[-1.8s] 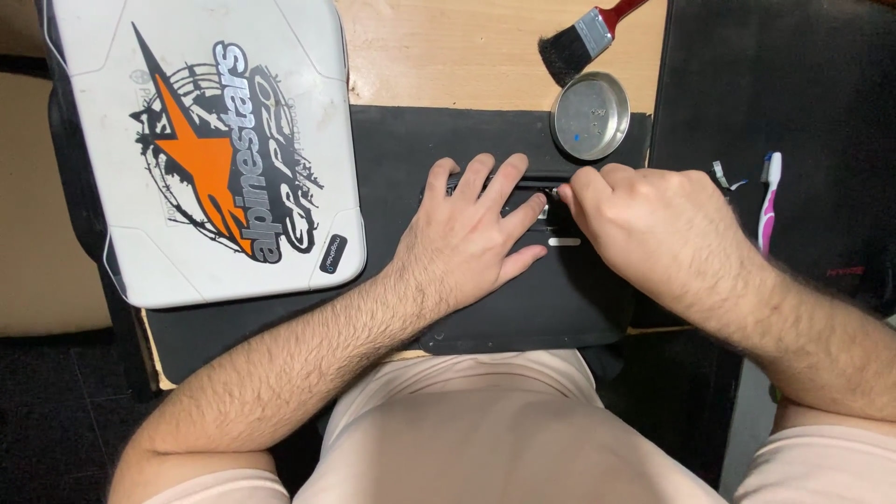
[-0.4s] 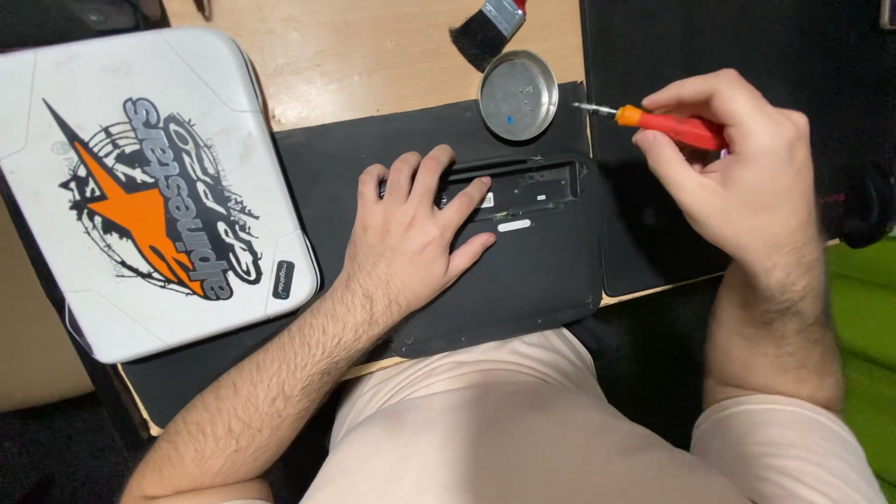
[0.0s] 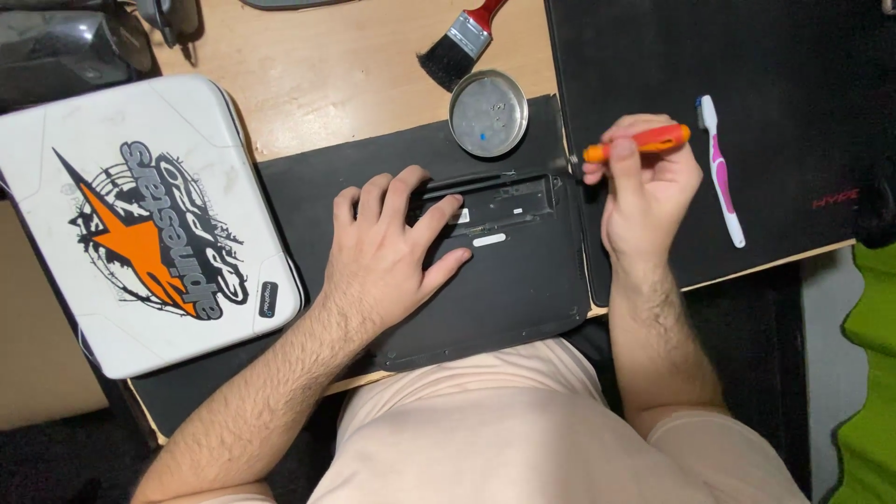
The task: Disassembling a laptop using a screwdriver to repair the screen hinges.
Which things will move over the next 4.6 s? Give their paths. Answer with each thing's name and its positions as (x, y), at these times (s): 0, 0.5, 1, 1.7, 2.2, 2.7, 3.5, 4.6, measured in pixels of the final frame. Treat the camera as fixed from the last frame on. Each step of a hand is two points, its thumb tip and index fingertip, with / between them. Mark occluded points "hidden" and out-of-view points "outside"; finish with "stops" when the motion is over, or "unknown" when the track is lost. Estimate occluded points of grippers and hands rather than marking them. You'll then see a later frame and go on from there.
red and orange screwdriver: (622, 146) (554, 103) (563, 104) (588, 317) (594, 312) (592, 325) (579, 351) (562, 349)
left hand: (465, 250)/(451, 199) (463, 251)/(449, 199) (462, 247)/(452, 199) (463, 232)/(453, 195) (540, 343)/(521, 323) (528, 327)/(518, 327) (526, 323)/(515, 327) (517, 343)/(508, 342)
right hand: (617, 133)/(616, 137) (545, 101)/(559, 90) (555, 102)/(568, 90) (581, 315)/(605, 300) (591, 310)/(617, 295) (581, 323)/(609, 312) (550, 341)/(584, 336) (542, 348)/(587, 347)

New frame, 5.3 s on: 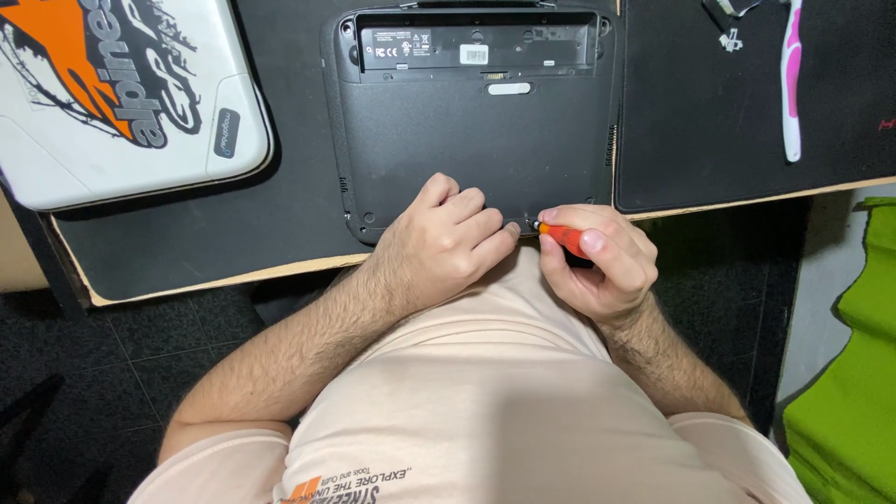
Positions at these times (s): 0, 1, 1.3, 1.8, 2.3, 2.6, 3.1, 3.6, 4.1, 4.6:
red and orange screwdriver: (560, 235) (546, 231) (542, 234) (539, 229) (535, 230) (533, 230) (530, 231) (536, 230) (541, 229) hidden
left hand: (518, 232)/(508, 233) (500, 216)/(488, 240) (496, 217)/(488, 238) (499, 219)/(487, 241) (500, 217)/(485, 243) (506, 217)/(485, 244) (503, 216)/(486, 242) (497, 213)/(485, 243) (494, 212)/(481, 245) (489, 211)/(478, 248)
right hand: (541, 236)/(581, 237) (560, 237)/(591, 244) (544, 228)/(586, 245) (535, 234)/(583, 253) (577, 232)/(576, 256) (575, 224)/(575, 253) (576, 225)/(582, 261) (560, 246)/(575, 249) (567, 235)/(586, 254) (589, 229)/(582, 258)

